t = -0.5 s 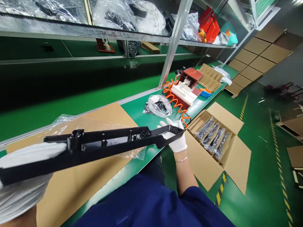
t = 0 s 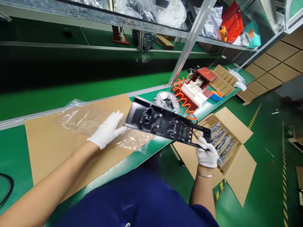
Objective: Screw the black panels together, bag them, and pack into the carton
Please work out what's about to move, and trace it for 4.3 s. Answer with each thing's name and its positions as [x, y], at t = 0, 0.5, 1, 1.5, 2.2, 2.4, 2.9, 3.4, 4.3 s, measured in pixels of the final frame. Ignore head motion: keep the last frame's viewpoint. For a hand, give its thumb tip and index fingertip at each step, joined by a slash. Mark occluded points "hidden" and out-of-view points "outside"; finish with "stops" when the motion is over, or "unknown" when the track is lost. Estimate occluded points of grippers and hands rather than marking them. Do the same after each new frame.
long black plastic panel: [167, 125] [192, 127] [191, 127] [171, 130] [167, 132] [163, 133] [154, 134] [153, 130] [137, 127]
clear plastic bag: [90, 120] [93, 121] [78, 119] [78, 120] [73, 121] [75, 120] [75, 122] [79, 120] [91, 118]
left hand: [122, 126]/[120, 117] [137, 132]/[135, 127] [117, 122]/[117, 121] [125, 124]/[124, 127] [124, 123]/[123, 128] [123, 122]/[121, 128] [125, 122]/[124, 127] [126, 125]/[123, 130] [134, 129]/[132, 133]
right hand: [205, 144]/[204, 136] [217, 153]/[219, 144] [214, 151]/[216, 144] [200, 147]/[202, 144] [196, 145]/[199, 142] [193, 144]/[196, 141] [183, 143]/[185, 138] [181, 143]/[182, 134] [168, 141]/[171, 130]

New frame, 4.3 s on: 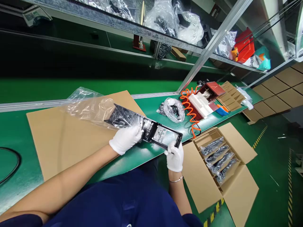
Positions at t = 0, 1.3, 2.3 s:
long black plastic panel: [143, 127] [105, 124] [108, 128]
clear plastic bag: [104, 112] [105, 124] [110, 129]
left hand: [140, 129]/[136, 133] [153, 142]/[152, 145] [85, 128]/[82, 126]
right hand: [171, 146]/[175, 137] [154, 141]/[149, 139] [136, 134]/[137, 134]

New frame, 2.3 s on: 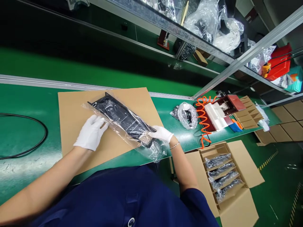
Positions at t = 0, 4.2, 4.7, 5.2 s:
long black plastic panel: [124, 121] [215, 154] [211, 154] [211, 154]
clear plastic bag: [125, 123] [215, 154] [211, 154] [211, 154]
right hand: [147, 133]/[148, 132] [209, 153]/[208, 154] [194, 144]/[187, 143] [143, 140]/[135, 129]

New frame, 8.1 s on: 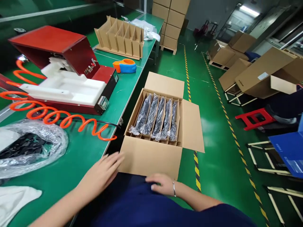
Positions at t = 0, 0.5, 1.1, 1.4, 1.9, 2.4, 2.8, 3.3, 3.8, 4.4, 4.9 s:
long black plastic panel: [143, 113] [143, 113] [143, 113] [144, 116] [144, 116] [148, 126] [142, 132] [142, 129] [142, 129] [149, 120] [149, 117]
clear plastic bag: [143, 113] [143, 113] [143, 113] [144, 116] [144, 116] [147, 133] [142, 138] [142, 135] [142, 135] [149, 125] [149, 121]
left hand: [115, 170]/[126, 158] [136, 142]/[142, 135] [142, 153]/[143, 147] [142, 141]/[142, 138] [140, 134]/[143, 132] [132, 119]/[136, 118] [131, 120]/[135, 120] [131, 120]/[135, 121] [132, 121]/[135, 121] [134, 125]/[137, 122] [140, 131]/[143, 129]
right hand: [152, 183]/[147, 175] [158, 149]/[157, 140] [163, 149]/[161, 146] [143, 129]/[144, 123] [146, 120]/[147, 114] [151, 133]/[154, 124] [143, 138]/[147, 126] [143, 138]/[146, 129] [144, 138]/[144, 131] [150, 125]/[151, 118] [150, 123]/[153, 117]

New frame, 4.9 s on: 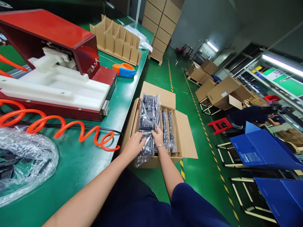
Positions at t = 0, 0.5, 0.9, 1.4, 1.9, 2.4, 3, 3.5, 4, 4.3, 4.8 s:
long black plastic panel: [148, 124] [149, 126] [146, 130] [144, 130] [145, 130] [146, 131] [147, 130] [145, 134] [148, 139] [152, 140] [153, 140]
clear plastic bag: [148, 128] [148, 131] [146, 135] [144, 135] [144, 135] [146, 136] [147, 135] [145, 140] [148, 145] [152, 146] [152, 145]
left hand: [144, 139]/[147, 136] [141, 133]/[140, 127] [141, 132]/[141, 130] [140, 132]/[139, 132] [140, 132]/[139, 130] [133, 129]/[134, 131] [135, 128]/[134, 131] [139, 128]/[138, 135] [143, 132]/[139, 139] [140, 154]/[138, 154] [133, 161]/[128, 167]
right hand: [151, 130]/[153, 123] [152, 135]/[153, 127] [151, 140]/[151, 132] [150, 142]/[150, 133] [150, 141]/[149, 133] [152, 142]/[152, 134] [152, 142]/[152, 133] [150, 142]/[150, 134] [154, 151]/[151, 140] [158, 151]/[154, 145] [161, 153]/[156, 148]

